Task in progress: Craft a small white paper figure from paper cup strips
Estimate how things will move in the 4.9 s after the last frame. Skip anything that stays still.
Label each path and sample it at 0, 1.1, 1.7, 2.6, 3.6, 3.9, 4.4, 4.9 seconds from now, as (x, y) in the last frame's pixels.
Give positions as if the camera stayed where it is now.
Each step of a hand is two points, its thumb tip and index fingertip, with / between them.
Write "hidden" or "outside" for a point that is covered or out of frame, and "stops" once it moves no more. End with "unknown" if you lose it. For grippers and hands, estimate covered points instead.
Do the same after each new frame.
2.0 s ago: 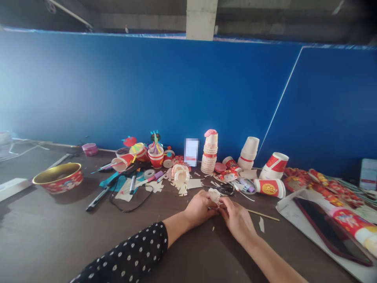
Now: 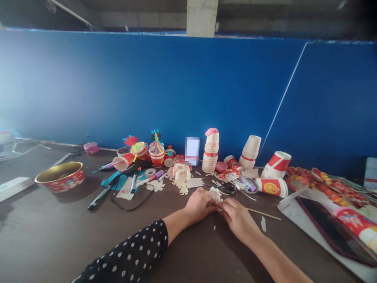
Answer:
right hand: (222, 209)/(215, 209) (226, 215)/(223, 221) (229, 219)/(228, 229) (230, 219)/(229, 227) (230, 221)/(228, 231) (232, 224)/(229, 235) (230, 219)/(230, 232) (229, 220)/(230, 229)

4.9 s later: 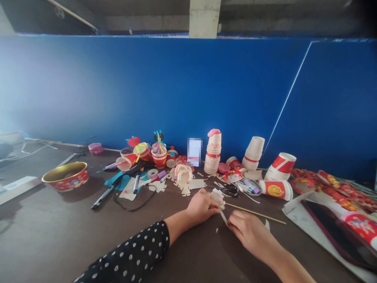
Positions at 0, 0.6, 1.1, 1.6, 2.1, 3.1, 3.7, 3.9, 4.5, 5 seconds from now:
right hand: (232, 222)/(233, 232) (231, 220)/(232, 229) (233, 226)/(231, 236) (235, 227)/(228, 234) (233, 225)/(226, 230) (233, 225)/(224, 224) (227, 217)/(226, 225) (228, 217)/(226, 225) (229, 217)/(225, 225) (232, 220)/(228, 229)

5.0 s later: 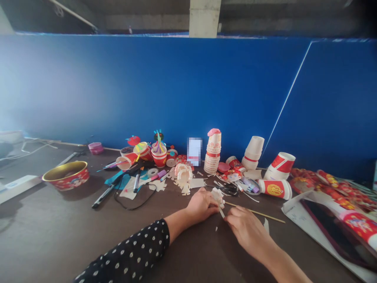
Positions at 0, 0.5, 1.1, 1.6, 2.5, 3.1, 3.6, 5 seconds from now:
right hand: (231, 218)/(227, 228) (230, 218)/(221, 220) (229, 218)/(221, 218) (226, 216)/(224, 222) (229, 215)/(224, 223) (228, 216)/(217, 215) (231, 217)/(219, 212) (236, 221)/(219, 208)

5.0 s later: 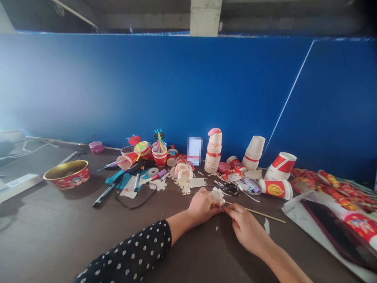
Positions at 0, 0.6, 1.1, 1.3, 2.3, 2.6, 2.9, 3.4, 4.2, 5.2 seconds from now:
right hand: (237, 221)/(219, 207) (235, 218)/(217, 208) (235, 218)/(217, 207) (235, 219)/(217, 207) (227, 205)/(219, 200) (224, 207)/(217, 207) (225, 212)/(220, 214) (226, 215)/(225, 223) (227, 218)/(225, 221) (229, 222)/(226, 228)

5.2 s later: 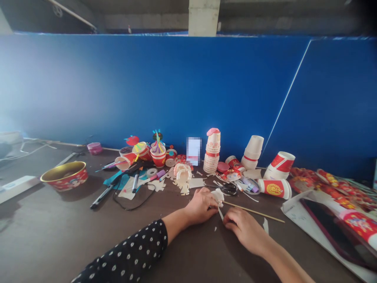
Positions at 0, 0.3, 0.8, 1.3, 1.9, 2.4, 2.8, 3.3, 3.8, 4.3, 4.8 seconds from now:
right hand: (228, 222)/(225, 228) (229, 222)/(226, 226) (230, 221)/(229, 227) (231, 221)/(229, 230) (228, 220)/(230, 230) (230, 225)/(230, 234) (232, 226)/(228, 233) (229, 221)/(227, 229) (229, 219)/(227, 228) stops

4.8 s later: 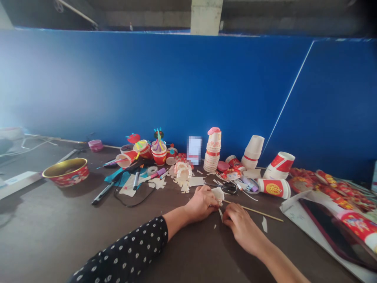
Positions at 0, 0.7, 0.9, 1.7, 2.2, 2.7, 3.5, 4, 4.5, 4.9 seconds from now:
left hand: (219, 209)/(218, 212) (216, 213)/(221, 216) (217, 228)/(223, 226) (218, 226)/(222, 224) (217, 227)/(222, 226) (222, 222)/(222, 223) (221, 220)/(221, 222) (215, 222)/(220, 221) (217, 220)/(221, 221) (221, 218)/(222, 223)
right hand: (228, 217)/(225, 223) (228, 216)/(226, 222) (227, 218)/(225, 223) (227, 219)/(225, 221) (228, 218)/(225, 217) (227, 218)/(225, 218) (229, 222)/(221, 227) (229, 223)/(220, 225) (228, 221)/(217, 221) (236, 227)/(217, 220)

